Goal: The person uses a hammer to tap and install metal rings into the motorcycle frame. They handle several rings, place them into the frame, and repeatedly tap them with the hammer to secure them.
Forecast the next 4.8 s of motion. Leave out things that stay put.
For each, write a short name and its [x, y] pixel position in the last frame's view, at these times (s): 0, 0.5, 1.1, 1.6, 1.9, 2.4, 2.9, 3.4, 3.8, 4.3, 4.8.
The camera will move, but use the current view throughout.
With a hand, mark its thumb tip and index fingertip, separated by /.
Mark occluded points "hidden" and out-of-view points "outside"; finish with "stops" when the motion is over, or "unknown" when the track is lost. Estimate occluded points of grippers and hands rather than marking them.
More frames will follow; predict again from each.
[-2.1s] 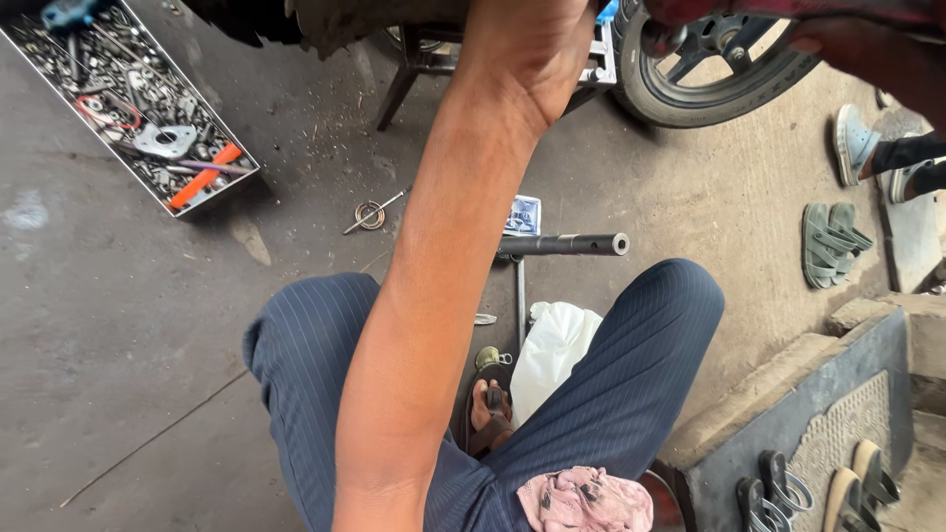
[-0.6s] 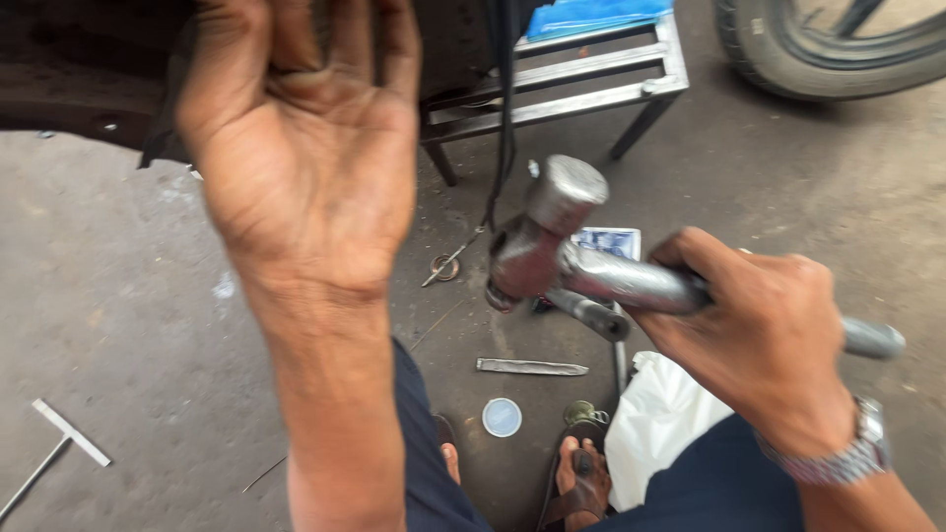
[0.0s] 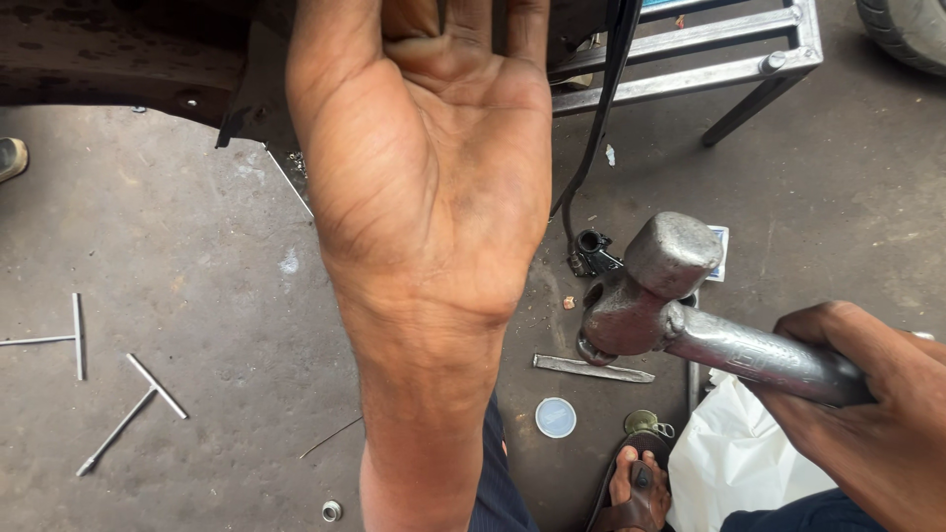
steel ball-peen hammer: [754, 355] [786, 343] [863, 299] [719, 203] [601, 201] [476, 197] [492, 194] [521, 213] [504, 221] [480, 178] [490, 178]
left hand: outside/[387, 68] outside/[358, 21] outside/[381, 29] outside [334, 15]/outside [316, 18]/outside outside outside outside outside unknown
right hand: [745, 378]/[777, 338] [753, 365]/[788, 325] [761, 362]/[797, 263] [722, 263]/[626, 266] [709, 170]/[542, 263] [584, 176]/[424, 246] [618, 159]/[439, 238] [624, 150]/[453, 205] [620, 148]/[448, 215] [590, 124]/[443, 208] [578, 106]/[445, 194]

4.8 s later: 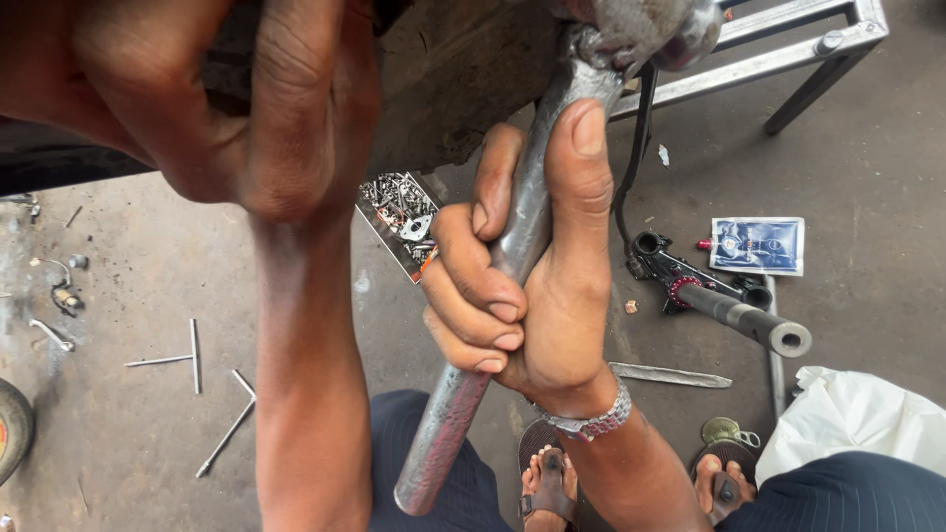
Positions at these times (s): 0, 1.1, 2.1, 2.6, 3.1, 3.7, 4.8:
steel ball-peen hammer: [532, 185] [675, 66] outside hidden hidden hidden hidden
right hand: [604, 119]/[496, 200] [775, 21]/[610, 127] outside unknown

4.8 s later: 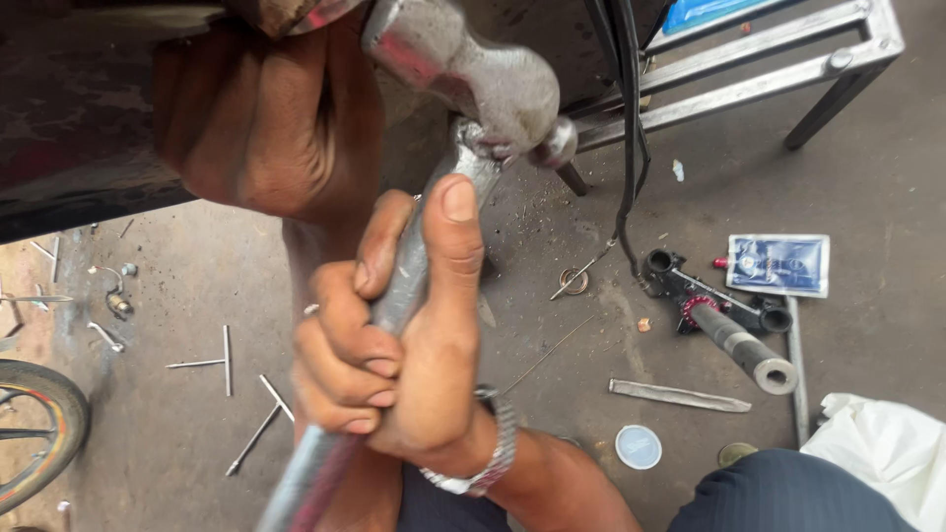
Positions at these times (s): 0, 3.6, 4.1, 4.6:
steel ball-peen hammer: [414, 259] [862, 278] [876, 265] [785, 150]
left hand: [345, 336]/[367, 359] [513, 74]/[505, 140] [499, 38]/[489, 129] [452, 22]/[459, 55]
right hand: [501, 196]/[397, 269] [812, 303]/[865, 246] [809, 296]/[875, 227] outside/[734, 136]

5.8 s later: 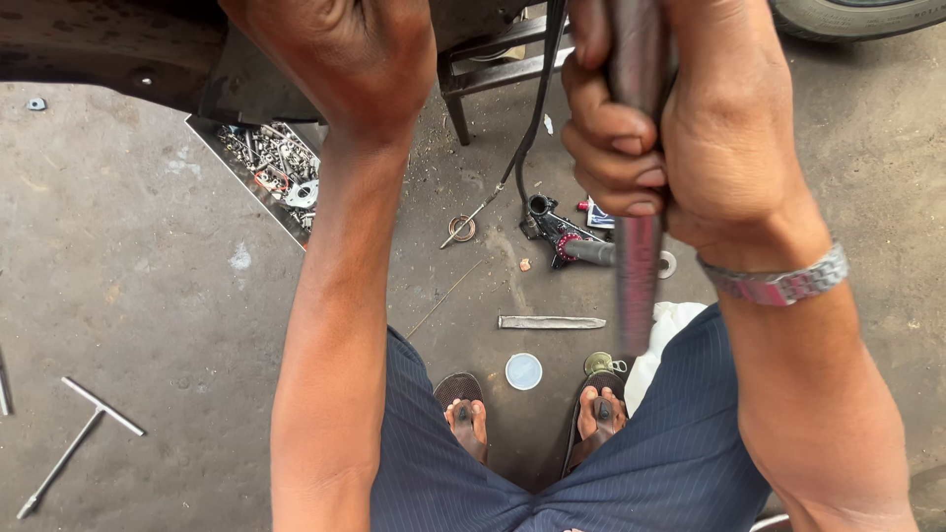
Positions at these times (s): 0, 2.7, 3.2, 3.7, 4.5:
steel ball-peen hammer: [639, 66] [671, 51] [666, 66] [754, 84] [727, 131]
right hand: outside/[597, 55] outside/[624, 58] outside/[644, 68] [861, 5]/[738, 105] [606, 140]/[680, 118]

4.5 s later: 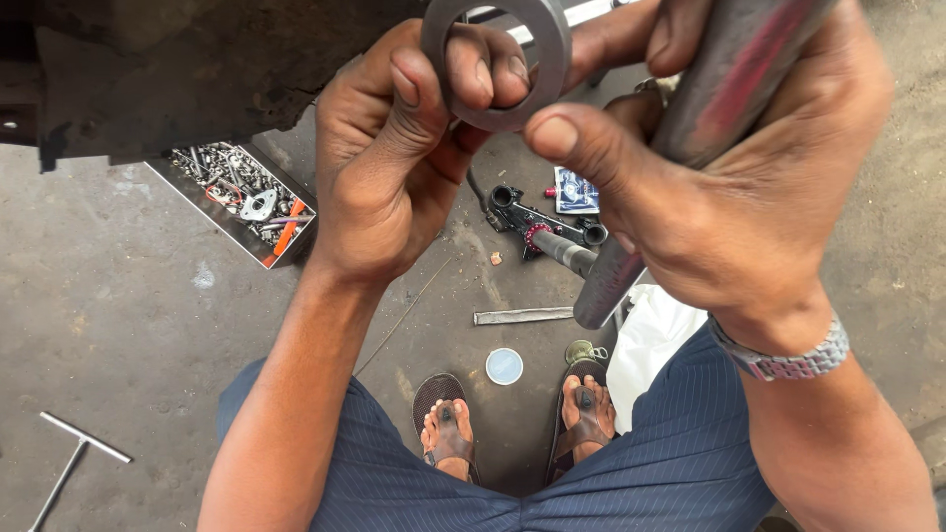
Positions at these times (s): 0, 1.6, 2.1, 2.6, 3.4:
steel ball-peen hammer: [732, 74] [710, 136] [702, 84] [705, 76] [688, 51]
flat metal bearing ring: [495, 56] hidden [260, 30] hidden hidden
right hand: [569, 104]/[666, 63] [660, 52]/[682, 108] [637, 50]/[659, 112] [640, 48]/[664, 109] [615, 36]/[632, 63]

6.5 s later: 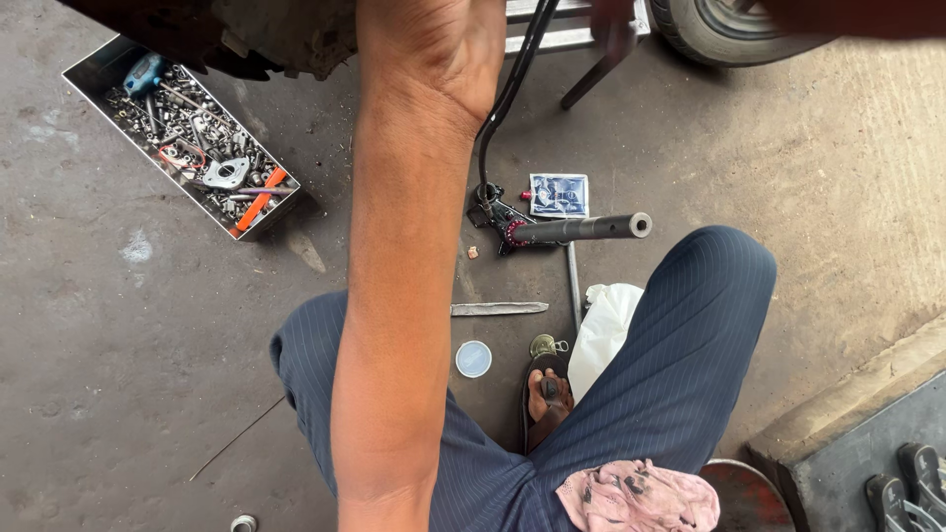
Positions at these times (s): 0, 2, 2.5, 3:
steel ball-peen hammer: hidden hidden [627, 72] [694, 61]

